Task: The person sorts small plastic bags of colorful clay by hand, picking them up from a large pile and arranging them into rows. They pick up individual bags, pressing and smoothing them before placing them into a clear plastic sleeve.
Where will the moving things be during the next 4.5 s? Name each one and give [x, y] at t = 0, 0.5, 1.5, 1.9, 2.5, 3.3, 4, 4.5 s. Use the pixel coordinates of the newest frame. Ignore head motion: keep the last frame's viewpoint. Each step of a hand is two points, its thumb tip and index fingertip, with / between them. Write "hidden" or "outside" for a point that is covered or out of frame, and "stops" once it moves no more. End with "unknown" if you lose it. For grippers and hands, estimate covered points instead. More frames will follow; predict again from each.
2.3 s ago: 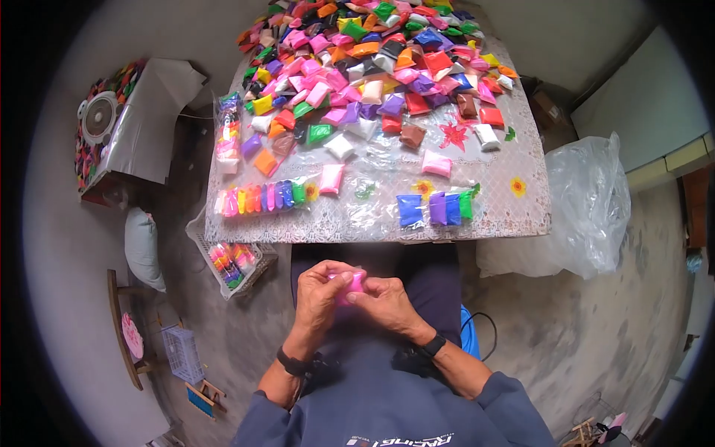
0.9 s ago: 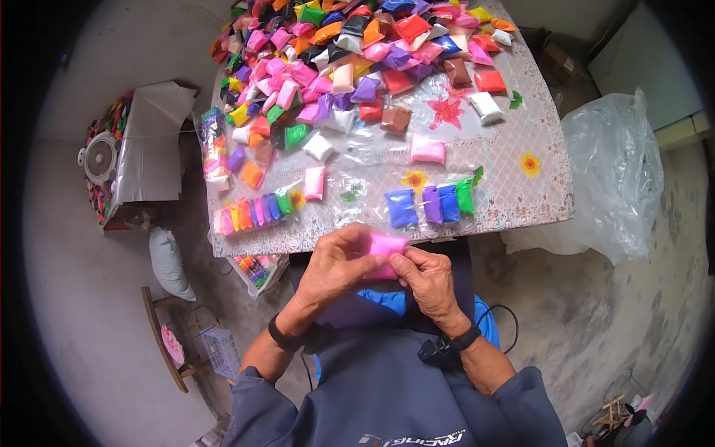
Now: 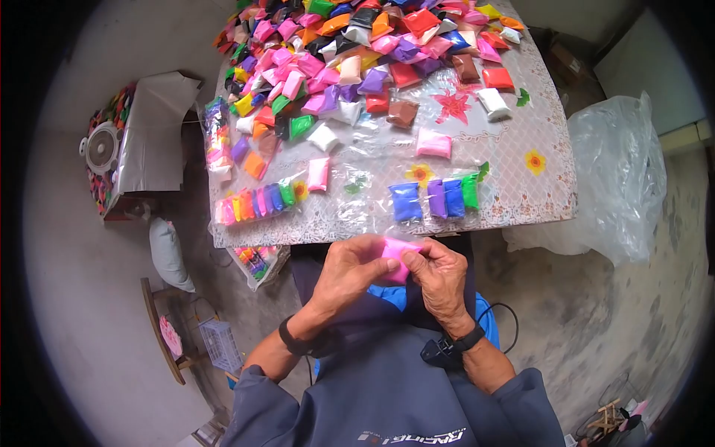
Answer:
bright pink clay bag: [399, 259] [398, 258] [402, 252] [386, 193] [414, 168] [423, 188] [421, 183] [420, 182]
clear plastic sleeve with clay bags: [409, 199] [409, 199] [409, 199] [409, 199] [409, 199] [409, 199] [424, 198] [420, 204]
left hand: [397, 259]/[396, 246] [392, 247]/[394, 247] [400, 252]/[399, 238] [384, 190]/[376, 177] [408, 165]/[411, 144] [415, 169]/[419, 161] [416, 164]/[418, 155] [413, 163]/[416, 154]
right hand: [404, 252]/[403, 245] [403, 251]/[399, 244] [407, 247]/[404, 237] [422, 247]/[417, 236] [440, 251]/[435, 246] [441, 236]/[435, 234] [445, 199]/[444, 185] [432, 201]/[433, 199]

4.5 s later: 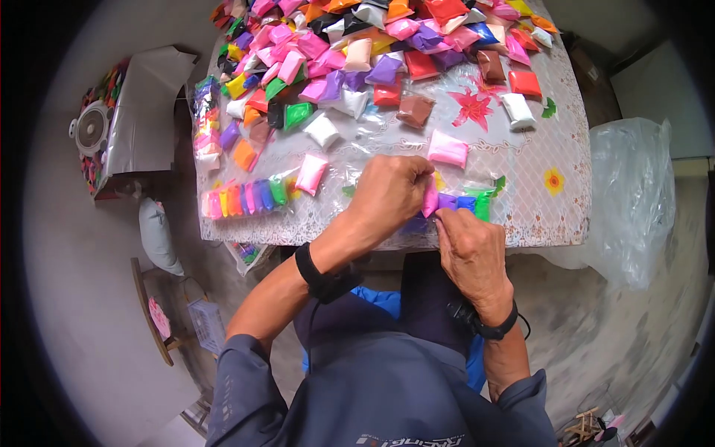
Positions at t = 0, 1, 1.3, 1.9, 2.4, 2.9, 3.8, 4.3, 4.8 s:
bright pink clay bag: [430, 196] [433, 224] stops
left hand: [425, 174]/[429, 163] [429, 201]/[438, 179] [426, 203]/[435, 182] [435, 212]/[442, 194] [432, 213]/[437, 177] [364, 230]/[368, 210] [339, 262]/[319, 230] [333, 276]/[318, 249] [325, 258]/[311, 235]
right hand: [443, 221]/[444, 220] [439, 219]/[441, 211] [448, 226]/[453, 216] [437, 252]/[449, 250] [440, 254]/[451, 249] [503, 242]/[506, 236] [414, 283]/[414, 282] [423, 282]/[424, 282] [427, 279]/[427, 278]

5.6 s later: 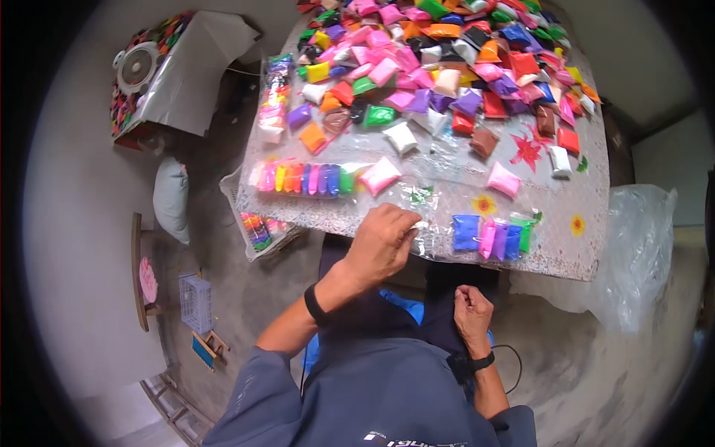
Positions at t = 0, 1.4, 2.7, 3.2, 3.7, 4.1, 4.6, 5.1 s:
blue clay bag: [466, 232] [466, 235] [477, 247] [476, 244] [476, 241] stops
left hand: [410, 231]/[418, 216] [465, 226]/[464, 204] [485, 231]/[483, 215] [477, 237]/[487, 216] [483, 237]/[495, 217] [483, 236]/[492, 218] [488, 237]/[486, 211] [467, 252]/[488, 210]
right hand: [460, 288]/[460, 287] [463, 289]/[464, 288] [514, 271]/[534, 258] [510, 263]/[524, 249] [490, 270]/[517, 250] [476, 260]/[531, 244] [482, 249]/[538, 236] [497, 270]/[534, 243]

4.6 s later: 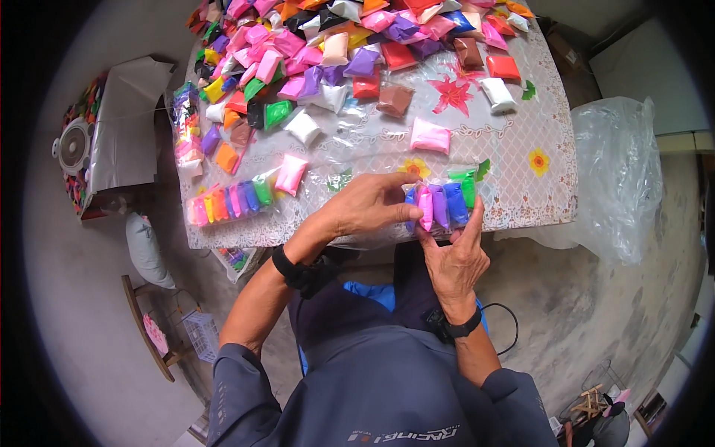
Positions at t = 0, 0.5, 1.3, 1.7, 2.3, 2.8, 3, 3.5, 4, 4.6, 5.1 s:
left hand: [419, 211]/[416, 178] [401, 233]/[417, 178] [386, 225]/[389, 200] [384, 218]/[386, 209] [383, 221]/[383, 210] [379, 214]/[381, 205] [385, 217]/[390, 189] [412, 245]/[418, 170] [423, 242]/[420, 165] [418, 228]/[420, 166] [415, 229]/[414, 164]
right hand: [422, 222]/[485, 192] [443, 245]/[481, 202] [421, 239]/[403, 186] [418, 236]/[394, 200] [405, 246]/[390, 194] [415, 236]/[408, 174] [453, 211]/[458, 155] [464, 203]/[467, 162] [454, 202]/[454, 159] [448, 205]/[452, 164] [454, 221]/[460, 171]

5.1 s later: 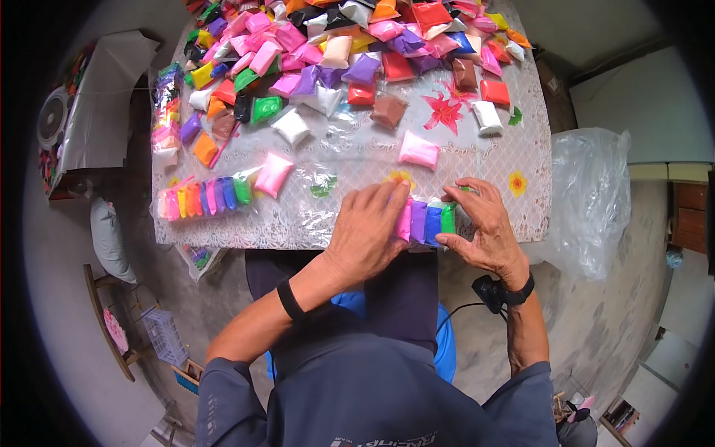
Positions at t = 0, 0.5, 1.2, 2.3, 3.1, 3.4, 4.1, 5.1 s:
left hand: [398, 240]/[407, 178] [379, 256]/[367, 193] [295, 259]/[266, 227] [317, 289]/[329, 298] [272, 258]/[281, 278] [265, 255]/[275, 276] [263, 255]/[272, 272] [256, 254]/[268, 272]
right hand: [440, 235]/[449, 188] [470, 219]/[473, 211] [467, 225]/[462, 224] [325, 303]/[319, 286] [443, 171]/[448, 169] [435, 158]/[447, 162] [413, 153]/[429, 157] [381, 154]/[398, 152]

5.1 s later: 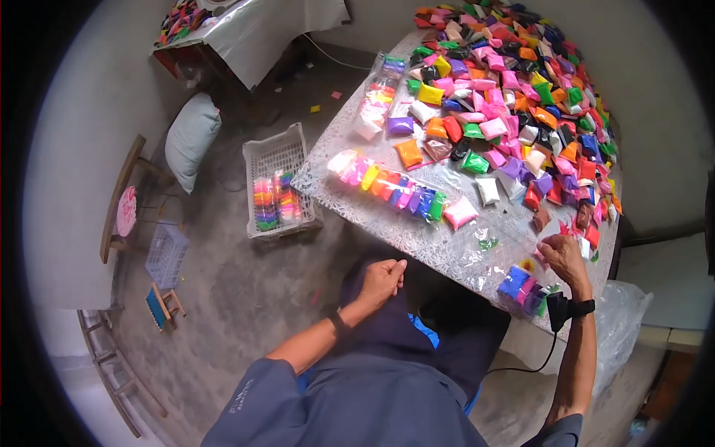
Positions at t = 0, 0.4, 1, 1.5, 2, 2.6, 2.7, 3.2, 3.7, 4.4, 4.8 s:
left hand: [405, 260]/[401, 279] [431, 317]/[427, 309] [399, 291]/[402, 272] [400, 287]/[400, 273] [401, 285]/[400, 275] [402, 284]/[400, 276] [402, 285]/[401, 276] [402, 285]/[403, 275] [403, 282]/[404, 274] [404, 282]/[407, 272] [403, 283]/[402, 276]
right hand: [541, 245]/[544, 248] [539, 248]/[541, 253] [542, 252]/[545, 254] [535, 243]/[538, 243] [545, 241]/[547, 243] [537, 205]/[542, 193] [538, 188]/[543, 169] [554, 174]/[562, 177] [539, 167]/[552, 159] [595, 167]/[593, 165] [595, 154]/[599, 141]

